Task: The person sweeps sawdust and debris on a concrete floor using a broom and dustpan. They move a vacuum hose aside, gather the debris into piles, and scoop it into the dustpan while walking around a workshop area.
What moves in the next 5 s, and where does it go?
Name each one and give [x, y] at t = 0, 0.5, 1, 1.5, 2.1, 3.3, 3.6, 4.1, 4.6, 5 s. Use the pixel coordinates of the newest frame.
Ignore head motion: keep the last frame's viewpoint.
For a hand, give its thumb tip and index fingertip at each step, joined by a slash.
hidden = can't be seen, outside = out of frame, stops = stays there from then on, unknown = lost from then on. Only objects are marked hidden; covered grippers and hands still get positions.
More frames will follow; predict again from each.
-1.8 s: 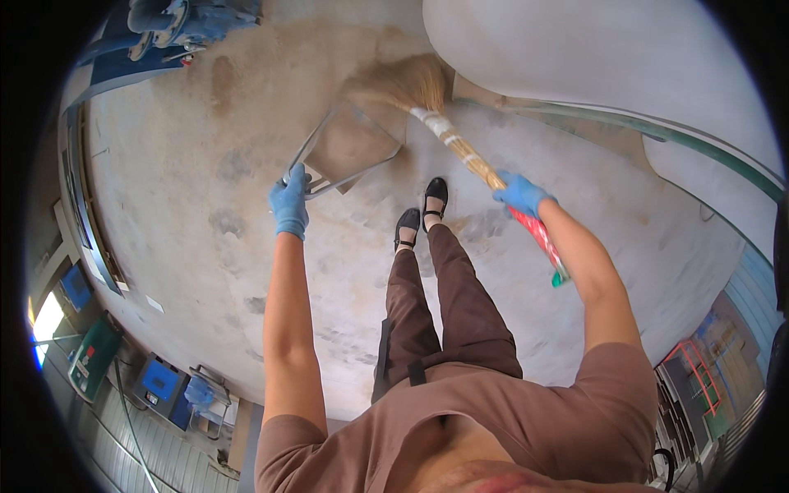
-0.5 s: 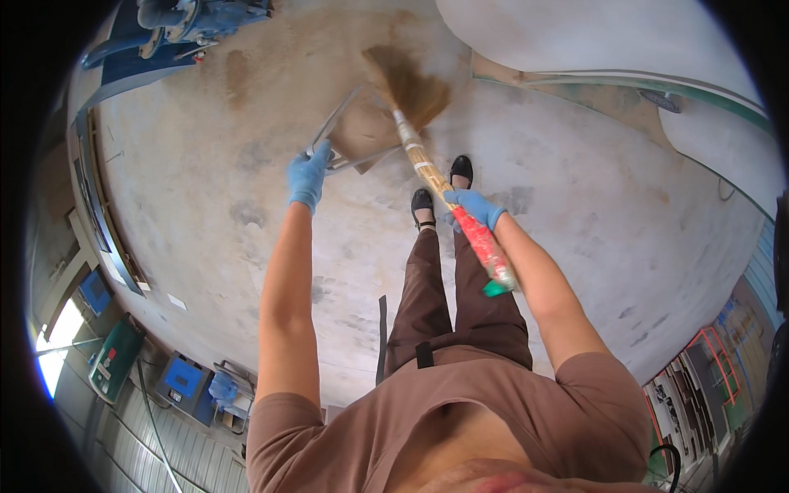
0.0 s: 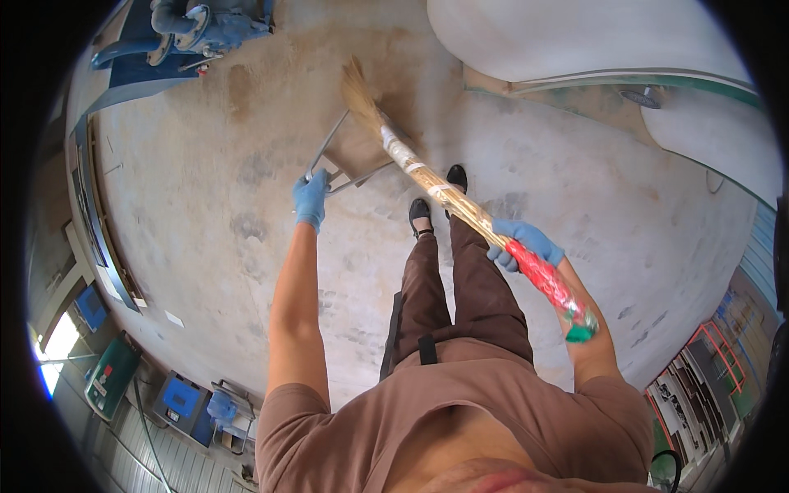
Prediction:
straw broom with red handle: [425, 176] [435, 174] [415, 209] [450, 190] [465, 199] [481, 337] [492, 355] [482, 364] [523, 360] [519, 316]
long-handled metal dustpan: [355, 148] [355, 164] [340, 173] [304, 234] [422, 353] [598, 406] [583, 413] [570, 407] [616, 423] [591, 422]
left hand: [323, 169]/[324, 174] [315, 167]/[317, 175] [309, 185]/[313, 190] [281, 281]/[287, 277] [444, 354]/[434, 351] [557, 436]/[562, 428] [531, 440]/[538, 431] [529, 435]/[536, 426] [545, 460]/[550, 452] [535, 468]/[540, 460]
right hand: [494, 219]/[484, 235] [440, 200]/[440, 206] [475, 242]/[471, 258] [494, 210]/[497, 228] [479, 185]/[498, 183] [497, 334]/[501, 301] [523, 366]/[518, 327] [517, 383]/[513, 345] [575, 369]/[572, 326] [579, 302]/[580, 281]

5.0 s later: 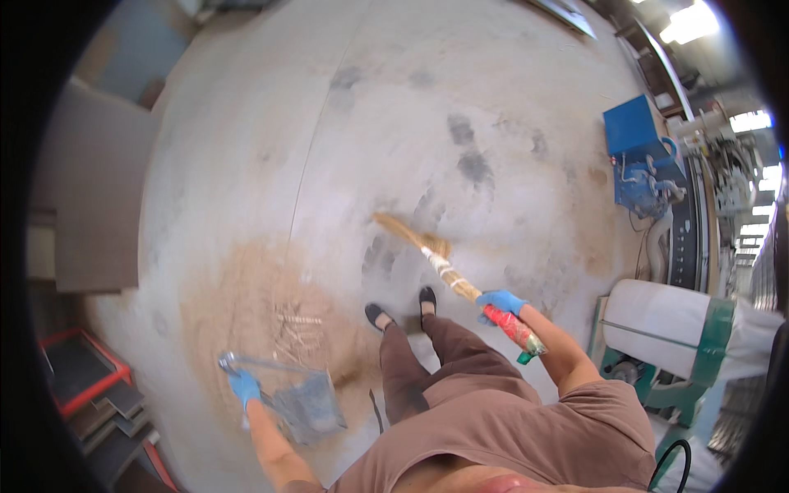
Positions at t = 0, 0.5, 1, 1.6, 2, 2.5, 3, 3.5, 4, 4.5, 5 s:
straw broom with red handle: [455, 280] [494, 291] [490, 378] [439, 426] [443, 443] [457, 474] outside outside outside outside outside
long-handled metal dustpan: [303, 404] [307, 285] [418, 205] [561, 312] [561, 380] [546, 449] [551, 477] [553, 490] outside outside outside
left hand: [232, 367]/[237, 370] [256, 270]/[257, 272] [417, 187]/[414, 183] [586, 272]/[576, 283] [598, 361]/[589, 367] [579, 438]/[575, 440] [568, 468]/[567, 469] [571, 486]/[569, 485] outside outside outside
right hand: [478, 301]/[476, 304] [501, 308]/[497, 315] [466, 390]/[461, 391] [438, 423]/[434, 421] [440, 438]/[437, 435] [453, 476]/[455, 472] outside outside outside outside outside

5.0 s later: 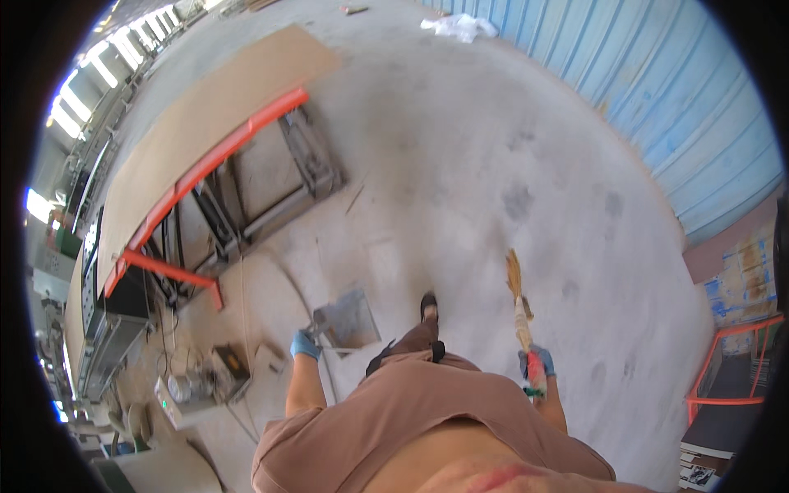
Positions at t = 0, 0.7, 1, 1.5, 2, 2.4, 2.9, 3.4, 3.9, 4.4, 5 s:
straw broom with red handle: [523, 327] [519, 144] [488, 82] [455, 47] [393, 17] [361, 12] [305, 13] [266, 30] [215, 54] [183, 81] [139, 123]
long-handled metal dustpan: [345, 322] [380, 138] [383, 105] [371, 69] [338, 44] [313, 36] [279, 35] [245, 57] [218, 78] [188, 109] [141, 149]
left hand: [301, 328]/[306, 330] [340, 151]/[344, 152] [357, 108]/[360, 110] [346, 72]/[348, 74] [330, 46]/[331, 48] [305, 38]/[307, 40] [273, 41]/[274, 41] [241, 59]/[243, 60] [217, 79]/[217, 79] [182, 115]/[183, 113] [138, 151]/[140, 150]
right hand: [529, 346]/[521, 354] [523, 149]/[521, 154] [499, 90]/[498, 96] [462, 48]/[462, 52] [402, 15]/[405, 17] [367, 10]/[370, 11] [314, 10]/[316, 11] [274, 25]/[276, 25] [220, 49]/[222, 51] [187, 76]/[189, 76] [143, 117]/[144, 118]

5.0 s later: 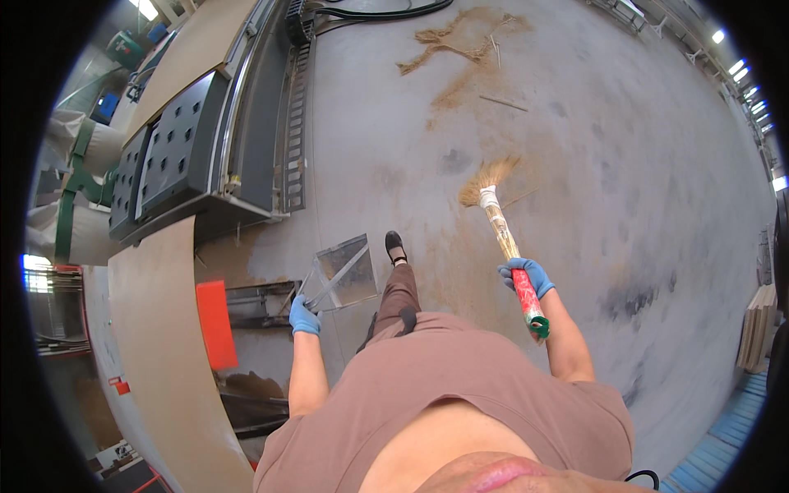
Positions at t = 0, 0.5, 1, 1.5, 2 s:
straw broom with red handle: [501, 229] [480, 109] [417, 32] [429, 53] [456, 31]
long-handled metal dustpan: [345, 271] [350, 138] [364, 71] [359, 52] [367, 27]
left hand: [300, 296]/[306, 298] [315, 136]/[318, 140] [311, 79]/[315, 81] [321, 47]/[322, 49] [335, 23]/[336, 25]
right hand: [510, 265]/[505, 266] [484, 140]/[484, 144] [420, 38]/[417, 45] [431, 59]/[432, 63] [447, 30]/[448, 35]

